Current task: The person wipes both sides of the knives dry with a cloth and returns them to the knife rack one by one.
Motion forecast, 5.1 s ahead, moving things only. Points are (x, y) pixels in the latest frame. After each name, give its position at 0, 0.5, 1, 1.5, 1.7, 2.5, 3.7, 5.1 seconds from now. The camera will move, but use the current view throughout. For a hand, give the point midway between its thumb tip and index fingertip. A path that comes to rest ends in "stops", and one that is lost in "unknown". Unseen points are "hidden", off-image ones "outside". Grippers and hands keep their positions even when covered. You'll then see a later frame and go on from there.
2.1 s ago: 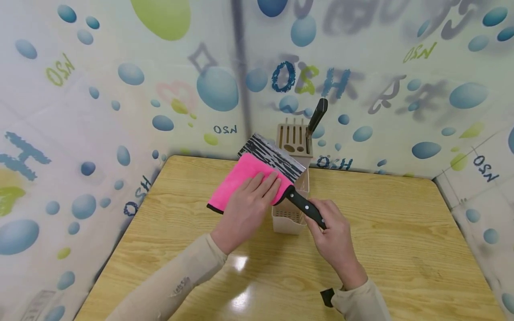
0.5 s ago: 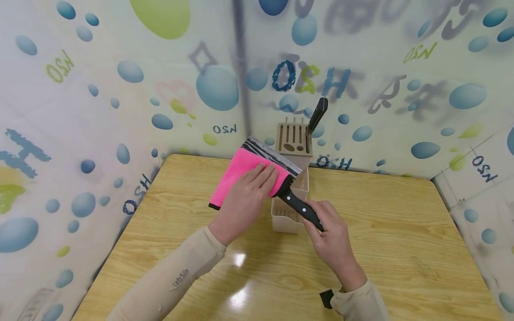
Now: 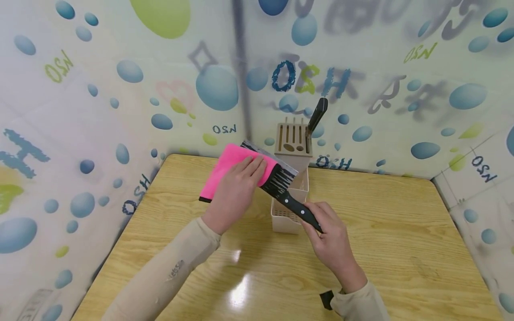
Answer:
black-handled cleaver with striped blade: (279, 180) (280, 183) (278, 184) (280, 184) (283, 183) (285, 172) (286, 171) (284, 176)
pink cloth with black trim: (235, 169) (225, 162) (231, 165) (245, 172) (249, 174) (259, 184) (264, 191) (232, 164)
left hand: (255, 170) (242, 159) (249, 163) (264, 174) (269, 177) (281, 193) (286, 203) (252, 168)
right hand: (297, 213) (298, 213) (296, 213) (296, 212) (296, 212) (300, 211) (303, 208) (308, 209)

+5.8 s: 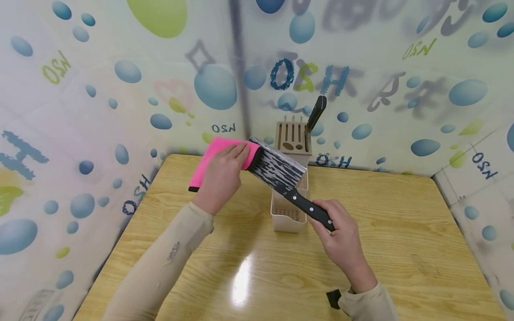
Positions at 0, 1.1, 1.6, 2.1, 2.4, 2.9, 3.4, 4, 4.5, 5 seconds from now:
pink cloth with black trim: (222, 160) (243, 169) (253, 175) (242, 167) (237, 160) (239, 149) (251, 156) (267, 171) (275, 180) (268, 174)
left hand: (238, 154) (261, 167) (273, 176) (259, 169) (252, 160) (250, 151) (266, 162) (281, 179) (293, 191) (284, 183)
right hand: (306, 211) (301, 210) (299, 207) (303, 208) (307, 206) (311, 205) (306, 205) (306, 201) stops

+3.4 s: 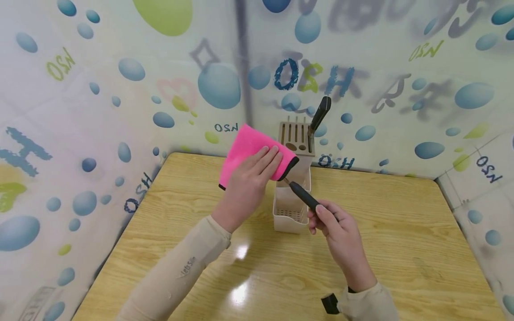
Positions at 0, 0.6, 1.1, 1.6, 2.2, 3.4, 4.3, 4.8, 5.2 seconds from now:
black-handled cleaver with striped blade: (288, 181) (289, 179) (289, 178) (289, 178) (288, 182) (293, 160) (289, 172) (288, 175) (293, 169)
pink cloth with black trim: (255, 156) (271, 171) (279, 180) (271, 174) (258, 161) (261, 170) (243, 158) (237, 155) (229, 158)
left hand: (270, 162) (285, 180) (297, 192) (288, 184) (273, 169) (276, 176) (254, 157) (242, 154) (232, 157)
right hand: (309, 206) (310, 202) (309, 200) (310, 201) (312, 206) (317, 206) (317, 214) (319, 212) (326, 206)

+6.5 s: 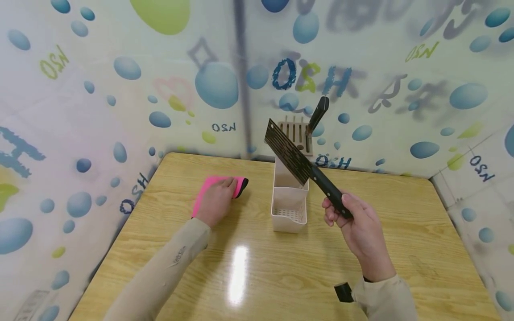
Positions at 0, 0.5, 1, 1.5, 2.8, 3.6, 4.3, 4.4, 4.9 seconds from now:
black-handled cleaver with striped blade: (298, 162) (305, 157) (307, 150) (306, 149) (294, 137) (289, 133) (287, 131) stops
left hand: (228, 185) (232, 192) (253, 183) (269, 188) (271, 192) unknown
right hand: (331, 195) (333, 188) (331, 176) (327, 170) (298, 132) (291, 123) (290, 123) (291, 122) (290, 112)

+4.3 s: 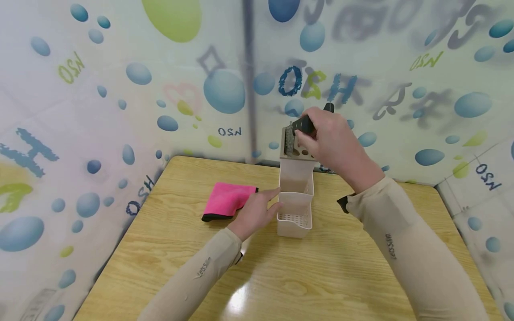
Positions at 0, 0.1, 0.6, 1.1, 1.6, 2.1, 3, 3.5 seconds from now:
right hand: (296, 128) (298, 126) (296, 117) (295, 115) (293, 110) (290, 109) (287, 116) (284, 118)

